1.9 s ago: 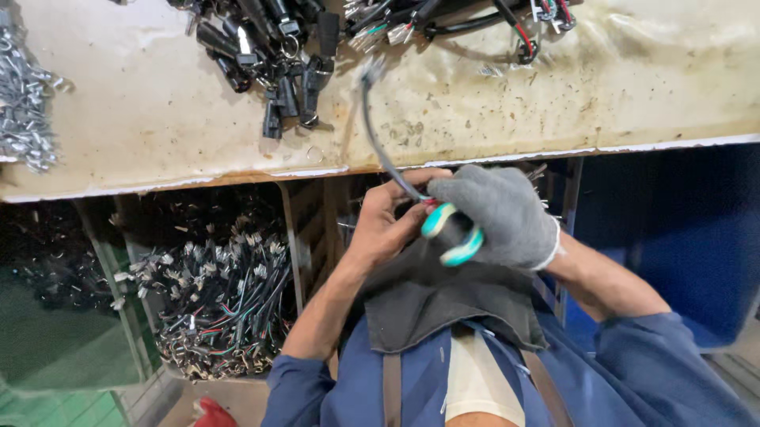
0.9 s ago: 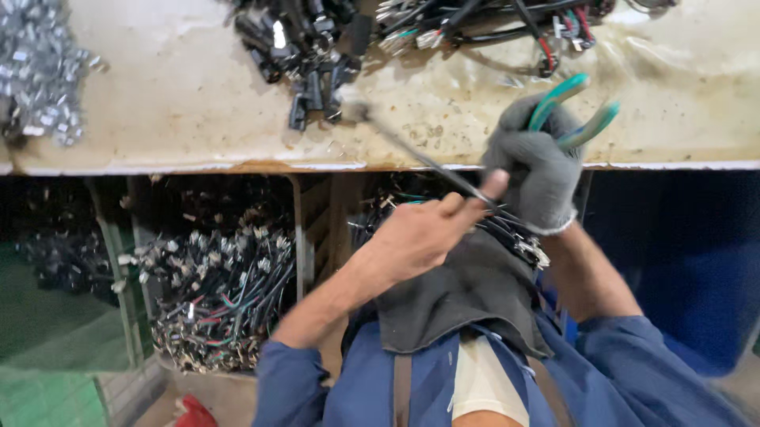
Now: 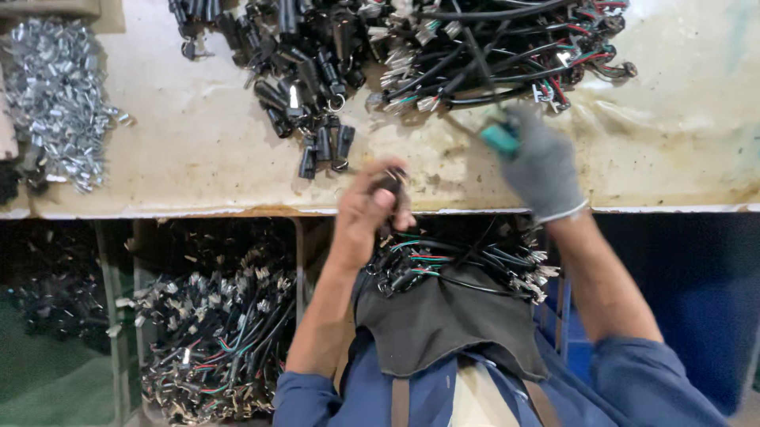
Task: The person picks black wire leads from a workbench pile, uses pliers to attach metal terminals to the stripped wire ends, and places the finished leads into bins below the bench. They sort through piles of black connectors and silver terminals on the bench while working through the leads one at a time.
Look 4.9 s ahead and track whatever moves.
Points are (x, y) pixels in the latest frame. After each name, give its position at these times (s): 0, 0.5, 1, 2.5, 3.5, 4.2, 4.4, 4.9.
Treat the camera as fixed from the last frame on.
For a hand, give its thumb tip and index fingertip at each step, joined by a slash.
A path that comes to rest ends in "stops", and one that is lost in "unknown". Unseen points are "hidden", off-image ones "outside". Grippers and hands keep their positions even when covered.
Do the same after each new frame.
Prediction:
teal-handled pliers: (503, 136) (495, 212) (585, 170) (468, 200) (547, 197) (559, 179) (595, 192) (546, 256)
black wire lead: (480, 59) (445, 121) (444, 134) hidden hidden hidden hidden hidden
black wire lead: hidden hidden hidden (442, 188) (480, 181) (489, 180) (486, 176) (392, 242)
black wire lead: hidden hidden hidden (487, 170) (504, 155) stops
black wire lead: hidden hidden hidden (481, 166) (501, 147) stops
black key switch barrel: (386, 186) (435, 222) (442, 225) hidden hidden hidden hidden hidden
black key switch barrel: hidden hidden hidden hidden (294, 187) (449, 234) (462, 242) (455, 246)
left hand: (388, 192)/(403, 163) (452, 222)/(453, 197) (451, 231)/(453, 210) (347, 166)/(324, 133) (281, 210)/(284, 171) (450, 242)/(458, 223) (463, 244)/(478, 229) (461, 253)/(468, 233)
right hand: (502, 128)/(508, 105) (460, 215)/(464, 200) (507, 185)/(506, 199) (486, 184)/(490, 178) (556, 195)/(556, 175) (557, 174)/(578, 175) (553, 197)/(548, 196) (506, 245)/(498, 244)

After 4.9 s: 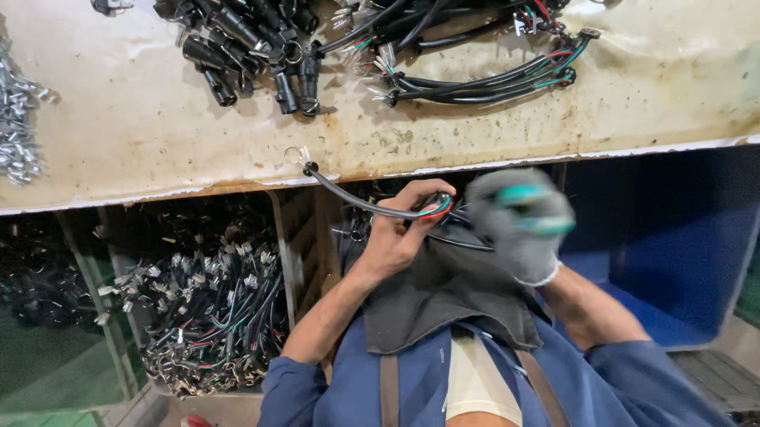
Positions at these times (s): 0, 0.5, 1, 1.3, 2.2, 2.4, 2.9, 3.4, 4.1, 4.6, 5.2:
teal-handled pliers: (531, 210) (545, 136) (525, 137) (531, 105) (449, 237) (524, 205) (552, 126) (580, 53) (488, 163) (458, 245) (591, 205)
black wire lead: (368, 206) (381, 222) hidden hidden hidden hidden hidden hidden hidden hidden hidden
black wire lead: (481, 98) (481, 98) (481, 98) (466, 105) (377, 147) (379, 140) (385, 151) hidden hidden hidden hidden
black wire lead: (479, 91) (479, 91) (479, 91) (479, 91) (479, 91) (479, 91) (479, 91) (479, 91) (409, 135) (381, 160) (388, 188)
black key switch barrel: (435, 205) (437, 228) hidden hidden hidden hidden hidden hidden hidden hidden hidden
black key switch barrel: (309, 83) (309, 83) (309, 83) (313, 71) (411, 208) (419, 209) (420, 225) (396, 231) hidden hidden hidden
black key switch barrel: (285, 93) (285, 93) (285, 93) (285, 93) (285, 93) (285, 93) (285, 93) (285, 93) (299, 175) (422, 205) (421, 221)
left hand: (442, 212)/(448, 191) (453, 240)/(451, 198) (398, 205)/(386, 182) (328, 83)/(297, 72) (428, 211)/(435, 187) (433, 215)/(432, 192) (424, 237)/(418, 184) (401, 241)/(400, 214) (330, 185)/(291, 166) (431, 213)/(433, 188) (438, 233)/(428, 206)
right hand: (488, 201)/(480, 200) (504, 172)/(507, 170) (523, 128)/(540, 118) (532, 114)/(549, 97) (445, 211)/(439, 199) (461, 202)/(465, 190) (462, 151)/(471, 133) (600, 44)/(602, 38) (498, 159)/(492, 143) (461, 221)/(453, 208) (518, 219)/(522, 211)

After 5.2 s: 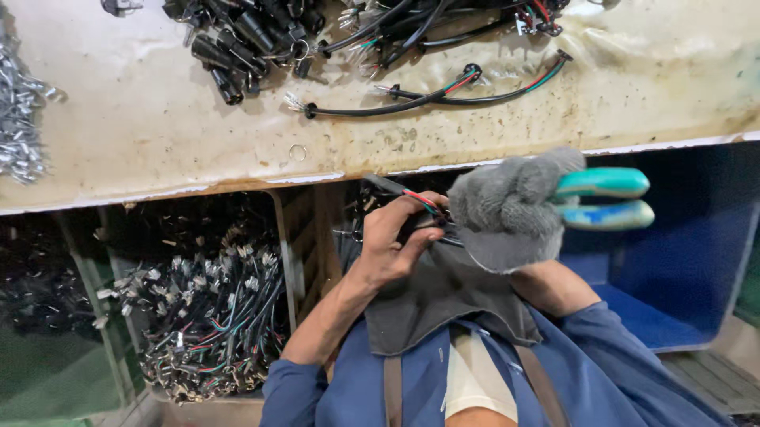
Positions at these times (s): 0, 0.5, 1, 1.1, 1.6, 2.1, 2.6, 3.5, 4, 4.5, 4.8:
teal-handled pliers: (594, 199) (456, 92) (450, 160) (457, 157) (449, 239) (460, 172) (460, 182) (532, 76) (576, 138) (494, 148) (574, 95)
black wire lead: (389, 110) (376, 107) (376, 136) (384, 132) (361, 150) (350, 148) (339, 160) (476, 260) hidden hidden hidden
black wire lead: (484, 101) (484, 101) (484, 101) (484, 101) (484, 101) (484, 101) (484, 101) (462, 102) (478, 128) (463, 92) (495, 62)
black key switch barrel: hidden hidden hidden (309, 24) (404, 208) (410, 204) (412, 206) (387, 213) hidden hidden hidden
black key switch barrel: hidden hidden hidden hidden hidden hidden hidden hidden (193, 103) (375, 156) (429, 185)
left hand: (441, 232)/(431, 205) (406, 221)/(404, 177) unknown
right hand: (523, 214)/(526, 207) (469, 84)/(461, 67) (470, 165)/(461, 135) (467, 155)/(460, 125) (441, 225)/(429, 205) (432, 192)/(432, 170) (427, 194)/(433, 178) (529, 94)/(528, 68) (577, 143)/(566, 119) (498, 153)/(504, 133) (537, 109)/(541, 104)

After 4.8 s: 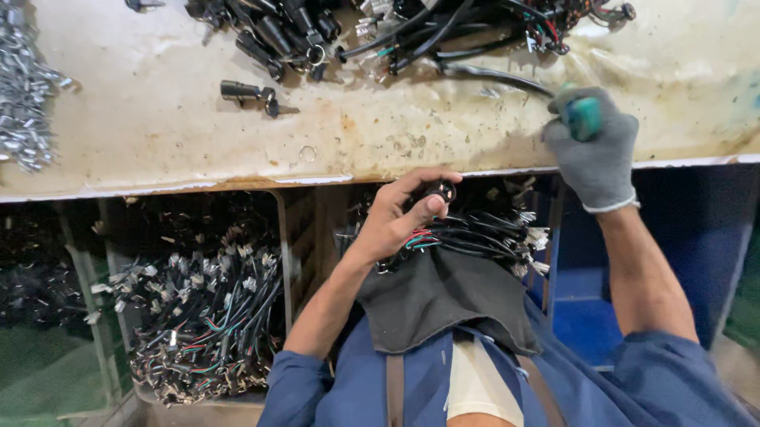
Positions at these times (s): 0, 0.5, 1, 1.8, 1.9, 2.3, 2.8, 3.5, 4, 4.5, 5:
teal-handled pliers: (579, 114) (506, 236) (524, 194) (478, 229) (487, 225) (579, 203) (603, 155) (518, 113) (503, 128) (505, 118) (493, 104)
black wire lead: (505, 78) (487, 108) (473, 118) (458, 132) (460, 128) (465, 123) (465, 138) hidden hidden hidden hidden
bundle of black wire leads: hidden hidden hidden hidden hidden hidden hidden hidden outside outside (441, 44)
black key switch barrel: (437, 193) (449, 204) (451, 217) (436, 211) (438, 209) (439, 212) (452, 234) hidden hidden hidden hidden
left hand: (443, 201)/(455, 179) (462, 212)/(466, 187) (460, 225)/(464, 199) (447, 212)/(447, 188) (449, 213)/(449, 188) (448, 222)/(451, 196) (466, 259)/(474, 199) unknown
right hand: (543, 126)/(547, 121) (476, 206)/(479, 200) (469, 218)/(486, 184) (454, 218)/(459, 200) (458, 217)/(461, 199) (502, 203)/(506, 195) (549, 178)/(545, 176) (521, 109)/(531, 100) (509, 120)/(527, 103) (513, 110)/(526, 96) (490, 100)/(510, 76)

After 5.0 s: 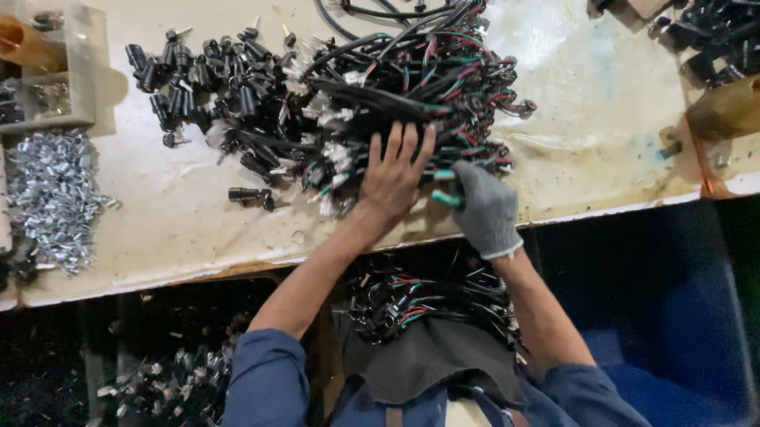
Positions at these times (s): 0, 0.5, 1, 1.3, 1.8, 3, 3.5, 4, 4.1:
teal-handled pliers: (448, 187) (481, 208) (445, 245) (380, 216) (377, 284) (470, 240) (476, 233) (508, 208) (518, 210)
bundle of black wire leads: (404, 148) (416, 140) (420, 125) (425, 129) (420, 142) stops
black wire lead: hidden (485, 170) (436, 195) (432, 193) (434, 219) (410, 209) stops
black wire lead: hidden hidden hidden hidden hidden hidden (457, 160) (537, 152) (542, 151)
left hand: (415, 173)/(431, 126) (434, 162)/(438, 102) (437, 142)/(438, 89) (408, 126)/(410, 101) (379, 140)/(379, 120) (357, 193)/(352, 187) (438, 219)/(428, 210) (295, 119)/(292, 118) (301, 123)/(296, 120)
right hand: (445, 184)/(455, 166) (483, 207)/(495, 181) (425, 252)/(424, 231) (377, 221)/(374, 200) (392, 270)/(376, 249) (442, 235)/(439, 220) (444, 234)/(449, 221) (495, 212)/(512, 204) (498, 212)/(515, 205)

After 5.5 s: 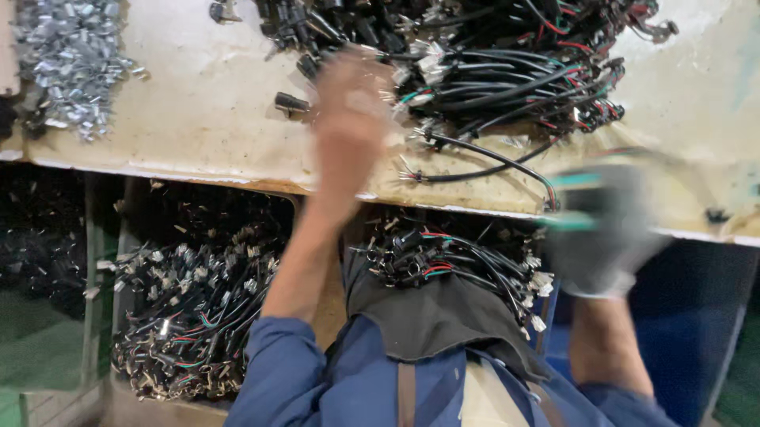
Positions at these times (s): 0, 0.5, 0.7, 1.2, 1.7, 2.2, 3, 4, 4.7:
teal-handled pliers: (570, 202) (489, 201) (521, 176) (616, 208) (526, 215) (477, 263) (539, 255) (593, 204) (550, 210)
black wire lead: (659, 160) (515, 243) (531, 221) (591, 135) (560, 150) (560, 150) (576, 152) (453, 180) hidden
black wire lead: (499, 158) (499, 158) (499, 158) (499, 158) (499, 158) (499, 158) (499, 158) (499, 158) (495, 187)
black key switch barrel: hidden (329, 116) (388, 171) (424, 229) (426, 231) (422, 239) (442, 235) (454, 269) hidden
black key switch barrel: (292, 104) (292, 104) (292, 104) (292, 104) (292, 104) (292, 104) (292, 104) (292, 104) (310, 97)
left hand: (369, 104)/(375, 73) (334, 125)/(320, 101) (384, 185)/(390, 155) (426, 234)/(431, 237) (421, 226)/(434, 231) (415, 227)/(425, 238) (442, 244)/(454, 225) (477, 287)/(487, 239) (305, 109)/(289, 86)
right hand: (548, 205)/(568, 192) (506, 199)/(509, 194) (514, 188)/(514, 171) (562, 213)/(570, 201) (519, 206)/(529, 195) (439, 252)/(451, 243) (496, 239)/(500, 222) (549, 226)/(548, 224) (552, 212)/(565, 199)

